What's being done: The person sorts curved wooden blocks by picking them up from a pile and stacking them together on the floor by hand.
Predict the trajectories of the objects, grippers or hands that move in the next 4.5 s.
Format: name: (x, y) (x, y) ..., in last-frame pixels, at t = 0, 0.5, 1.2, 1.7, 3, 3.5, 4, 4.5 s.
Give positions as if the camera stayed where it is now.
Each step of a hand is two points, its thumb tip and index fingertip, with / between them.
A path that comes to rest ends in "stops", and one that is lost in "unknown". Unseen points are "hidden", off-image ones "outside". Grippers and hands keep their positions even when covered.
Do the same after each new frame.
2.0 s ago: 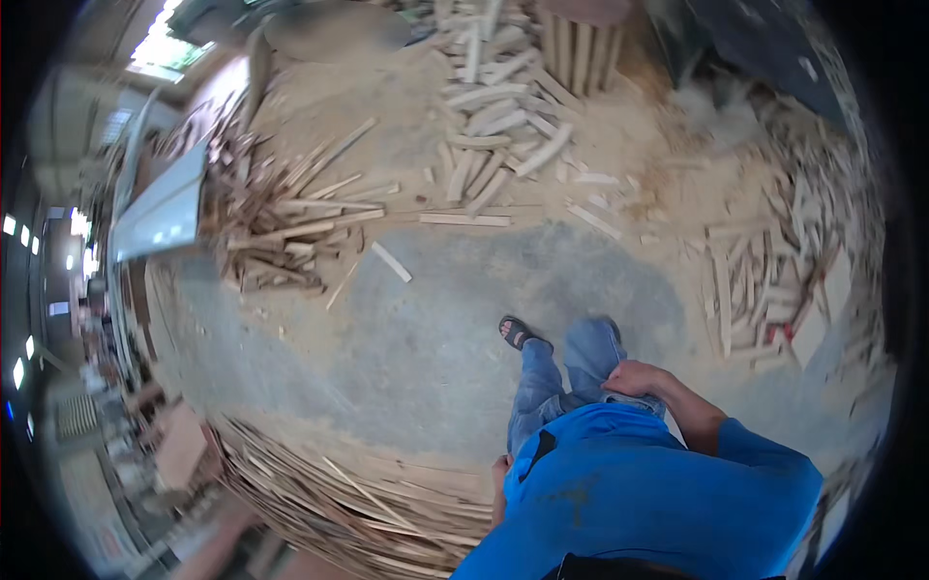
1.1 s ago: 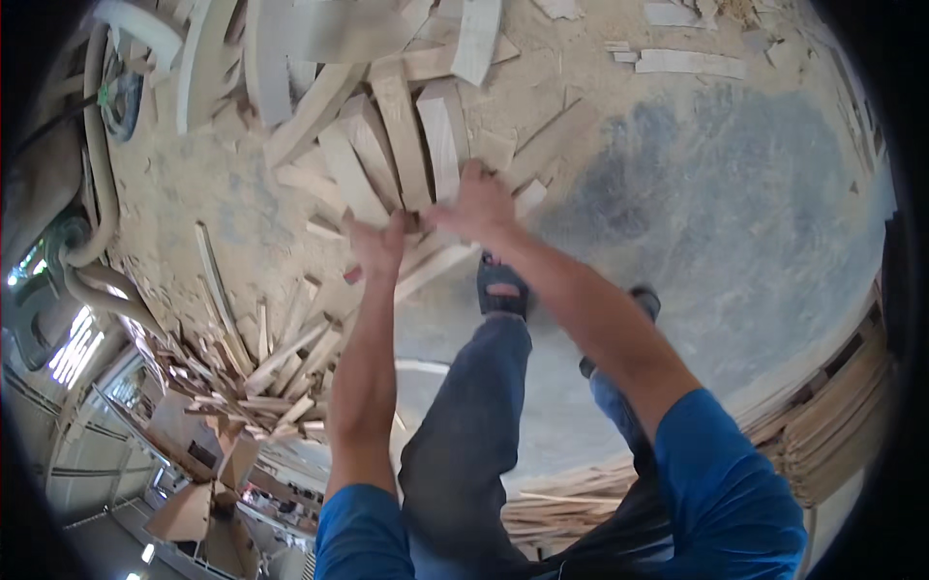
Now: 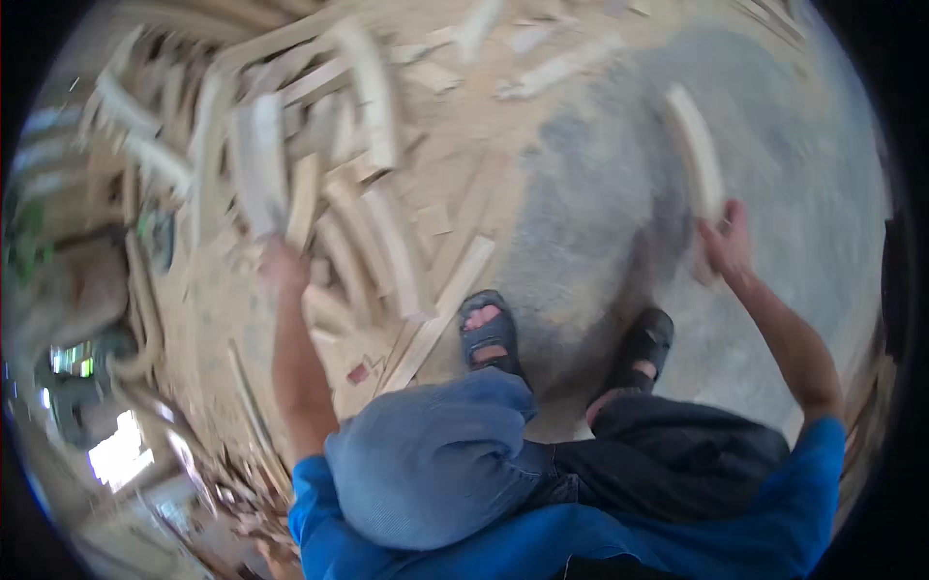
pale curved wooden block: (698, 157) (685, 194) stops
tan curved wooden block: (302, 203) (536, 158) (618, 188) (684, 168) (736, 214) (739, 217) (735, 213) (740, 219)
long pale curved wooden block: (208, 152) (208, 152) (208, 152) (208, 152) (208, 152) (208, 152) (214, 141) (287, 138)
curved wooden block with one knot: (270, 157) (270, 157) (270, 157) (270, 157) (255, 143) (290, 166) (296, 193) (296, 193)
left hand: (304, 254)/(281, 243) (499, 240)/(482, 196) (577, 283)/(585, 223) (551, 305)/(563, 262) (272, 163)/(221, 159) (315, 178)/(268, 147) (222, 193)/(197, 190) (280, 225)/(258, 203)
right hand: (705, 222)/(724, 205) (638, 258)/(633, 254) (609, 215)/(597, 200) (670, 203)/(702, 199) (722, 249)/(742, 253) (724, 253)/(744, 258) (723, 248)/(743, 253) (725, 246)/(745, 250)

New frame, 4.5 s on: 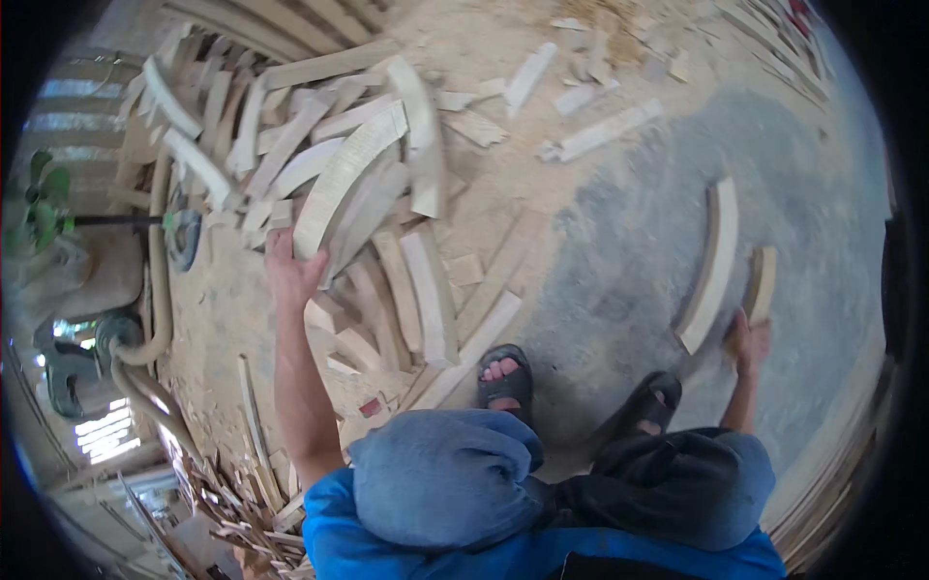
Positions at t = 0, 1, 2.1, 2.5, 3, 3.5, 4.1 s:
long pale curved wooden block: (341, 170) (688, 255) (736, 249) (734, 246) (729, 256) (725, 247) (735, 274)
curved wooden block with one knot: (345, 232) (345, 232) (345, 232) (345, 232) (345, 232) (345, 232) (341, 199)
left hand: (321, 251)/(302, 226) (485, 260)/(462, 204) (575, 376)/(580, 352) (527, 328)/(527, 313) (484, 301)/(480, 289) (426, 295)/(423, 285) (333, 244)/(306, 220)
right hand: (743, 314)/(763, 318) (764, 266)/(729, 242) (723, 225)/(750, 226) (716, 242)/(733, 240) (714, 240)/(731, 240) (709, 238)/(717, 241) (723, 281)/(741, 273)

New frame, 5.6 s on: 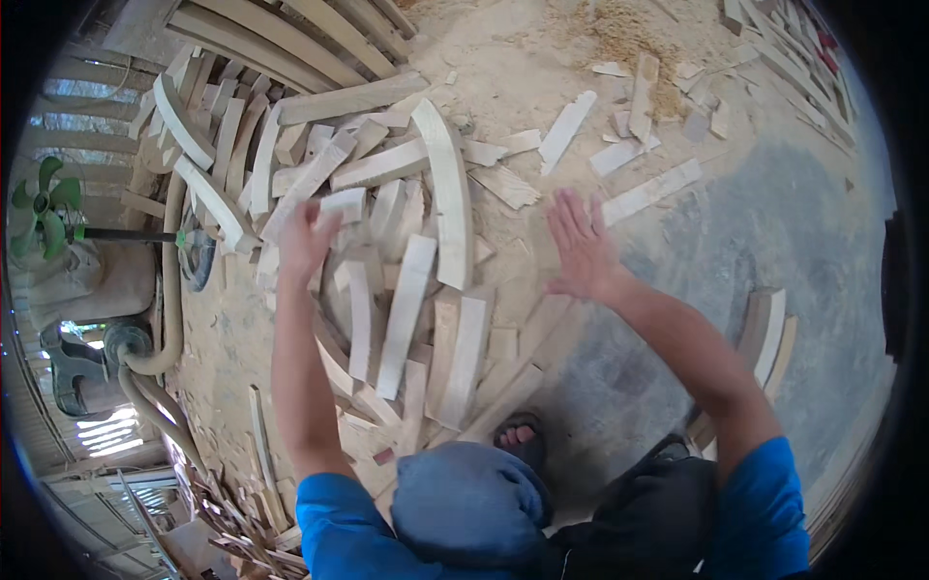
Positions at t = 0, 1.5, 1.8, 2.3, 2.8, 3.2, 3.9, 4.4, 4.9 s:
pale curved wooden block: (749, 341) (749, 341) (749, 341) (749, 341) (749, 341) (770, 373) (802, 376) (801, 365) (799, 381)
long pale curved wooden block: (768, 336) (768, 336) (768, 336) (768, 336) (768, 336) (774, 383) (808, 381) (812, 371) (811, 385)
curved wooden block with two dark knots: (334, 209) (613, 398) (769, 373) (765, 369) (756, 388) (765, 390) (813, 387) (823, 378) (821, 399)
left hand: (339, 215)/(320, 206) (485, 353)/(502, 374) (559, 316)/(582, 284) (496, 343)/(505, 312) (647, 423)/(675, 386) (744, 394)/(742, 390) (809, 401)/(805, 371) (805, 408)/(799, 368) (501, 260)/(476, 225)
right hand: (553, 286)/(553, 212) (618, 422)/(652, 363) (721, 432)/(737, 427) (733, 405)/(750, 410) (754, 411)/(743, 404) (751, 423)/(754, 401) (805, 411)/(794, 392) (799, 411)/(794, 397) (779, 379)/(798, 368)

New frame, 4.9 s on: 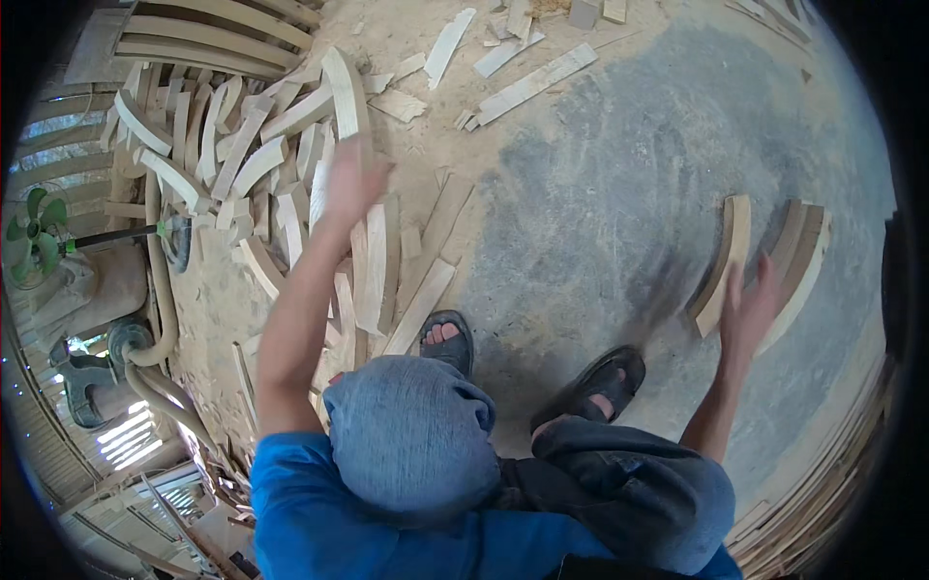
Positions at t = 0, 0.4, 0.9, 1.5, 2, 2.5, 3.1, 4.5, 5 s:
tan curved wooden block: (724, 265) (715, 248) (612, 226) (614, 252) stops
whitish curved wooden block: (321, 196) (311, 200) (355, 148) (679, 255) (703, 268) (826, 344) (658, 224) (639, 228) (627, 238)
left hand: (394, 161)/(372, 137) (327, 239)/(322, 232) (362, 180)/(345, 147) (457, 229)/(466, 186) (492, 311)/(508, 281) (489, 302)/(503, 260) (571, 310)/(591, 249) (553, 286)/(571, 277) (533, 255)/(587, 299)
right hand: (743, 266)/(767, 256) (708, 258)/(731, 265) (604, 256)/(633, 238) (741, 317)/(731, 312) (658, 309)/(695, 288) (799, 360)/(826, 342) (715, 287)/(749, 261) (678, 254)/(668, 244) (666, 269)/(668, 249)

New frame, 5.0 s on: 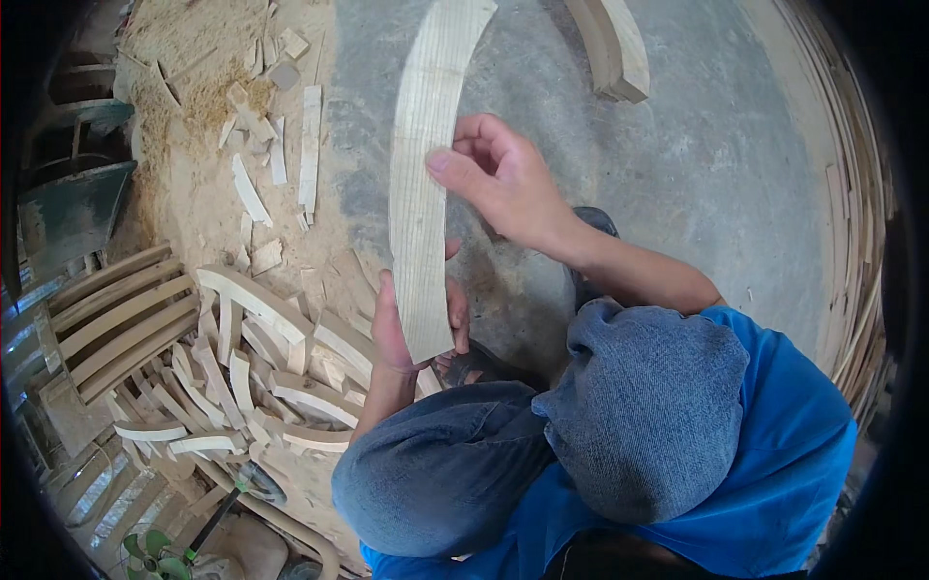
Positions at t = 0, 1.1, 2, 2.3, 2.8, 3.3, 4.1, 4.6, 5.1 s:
whitish curved wooden block: (425, 174) outside outside (618, 3) stops
white curved wooden block: (239, 380) (239, 380) (239, 380) (239, 380) (243, 393) (265, 342) (602, 1) (687, 27) (677, 176)
left hand: (377, 264)/(454, 239) (393, 305)/(420, 259) (325, 315)/(317, 301) (288, 394)/(280, 409) (241, 376)/(239, 383) (348, 416)/(333, 397) (379, 348)/(386, 322) (383, 351)/(386, 327) (384, 352)/(385, 331)
right hand: (430, 164)/(445, 144) (619, 27)/(642, 32) (622, 7)/(660, 19) outside (678, 31)/(695, 23) (363, 220)/(317, 216) (621, 95)/(640, 79) (688, 71)/(701, 82) (740, 182)/(726, 146)

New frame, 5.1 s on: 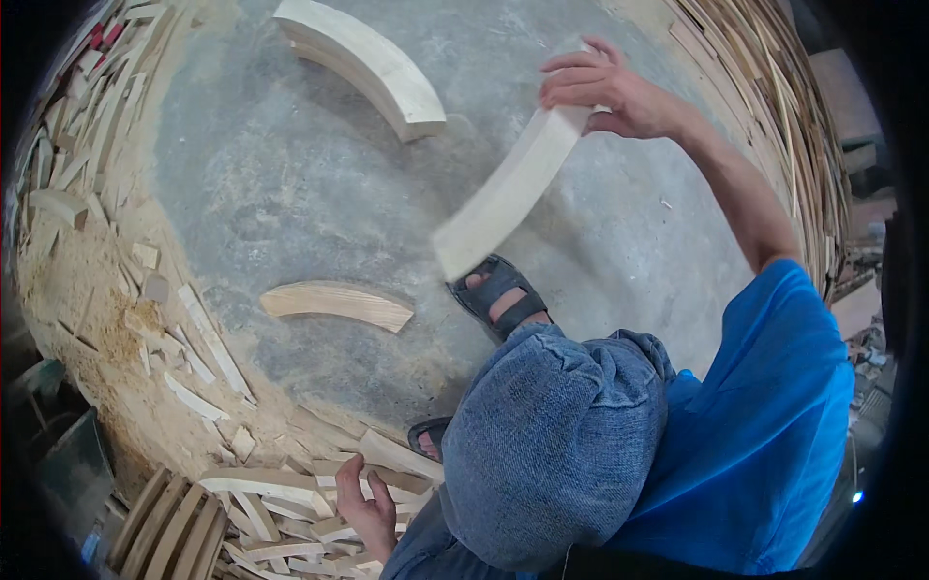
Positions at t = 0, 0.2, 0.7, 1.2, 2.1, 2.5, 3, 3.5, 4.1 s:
white curved wooden block: (520, 174) (527, 134) (454, 117) (509, 118) (351, 31) (346, 28) (325, 40) (314, 52) (314, 52)
curved wooden block with one knot: hidden hidden hidden hidden hidden hidden hidden (341, 526) (368, 513)
left hand: (373, 475)/(362, 460) (374, 467)/(364, 448) (368, 469)/(358, 453) (374, 473)/(364, 460) (374, 473)/(363, 459) (376, 467)/(365, 455) (384, 462)/(369, 447) (347, 508)/(336, 519) (373, 520)/(368, 511)
right hand: (588, 129)/(552, 107) (557, 80)/(527, 75) (475, 153)/(521, 130) (512, 151)/(551, 122) (378, 64)/(399, 30) (388, 62)/(415, 29) (385, 56)/(402, 49) outside (307, 203)/(294, 160)

